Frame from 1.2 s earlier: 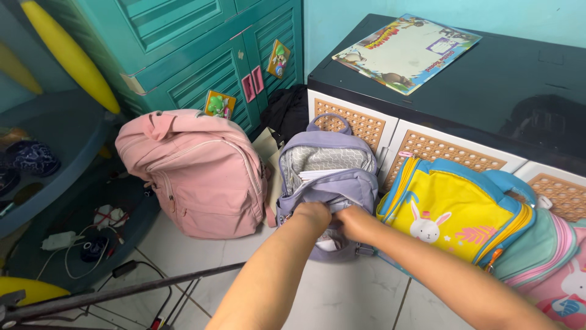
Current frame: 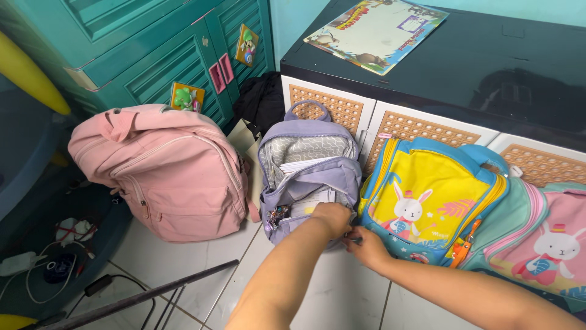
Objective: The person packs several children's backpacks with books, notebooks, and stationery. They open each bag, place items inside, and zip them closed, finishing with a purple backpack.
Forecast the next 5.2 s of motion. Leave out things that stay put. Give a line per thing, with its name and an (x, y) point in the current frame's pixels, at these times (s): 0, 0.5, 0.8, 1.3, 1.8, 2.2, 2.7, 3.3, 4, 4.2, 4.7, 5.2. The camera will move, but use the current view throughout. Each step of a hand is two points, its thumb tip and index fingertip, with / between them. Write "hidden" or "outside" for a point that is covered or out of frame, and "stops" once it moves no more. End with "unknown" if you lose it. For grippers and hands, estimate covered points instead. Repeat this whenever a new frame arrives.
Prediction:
left hand: (347, 231)/(342, 222) (342, 208)/(344, 206) (342, 204)/(344, 203) (315, 213)/(316, 205) (300, 223)/(301, 211) (340, 215)/(342, 205) (351, 198)/(352, 196) (333, 197)/(328, 196) (273, 204)/(265, 201) (272, 206)/(268, 205) (273, 214)/(269, 216) (256, 203)/(245, 199)
right hand: (345, 241)/(348, 236) (337, 241)/(342, 245) (293, 265)/(295, 260) (310, 262)/(313, 248) (351, 218)/(350, 201) (355, 207)/(357, 207) (360, 194)/(360, 203) (349, 205)/(350, 195) (354, 203)/(354, 196) (330, 206)/(327, 193) (299, 214)/(295, 212) (330, 184)/(331, 170)

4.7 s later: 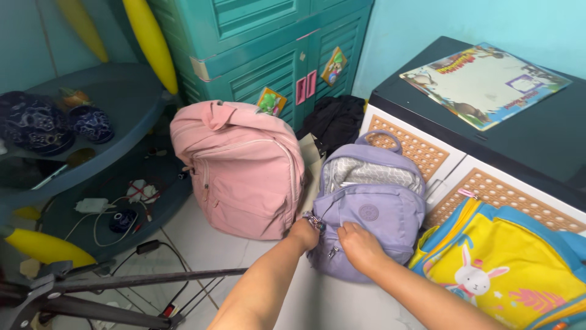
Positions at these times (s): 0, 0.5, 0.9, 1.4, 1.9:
purple backpack: (369, 211) (367, 214) (368, 221) (368, 217) (370, 224)
left hand: (317, 231)/(311, 231) (306, 215)/(297, 208) (386, 221)/(366, 190) (392, 215)/(394, 194) (426, 210)/(424, 208)
right hand: (348, 242)/(344, 238) (392, 223)/(397, 210) (407, 225)/(401, 216) (419, 209)/(416, 216) (439, 204)/(436, 216)

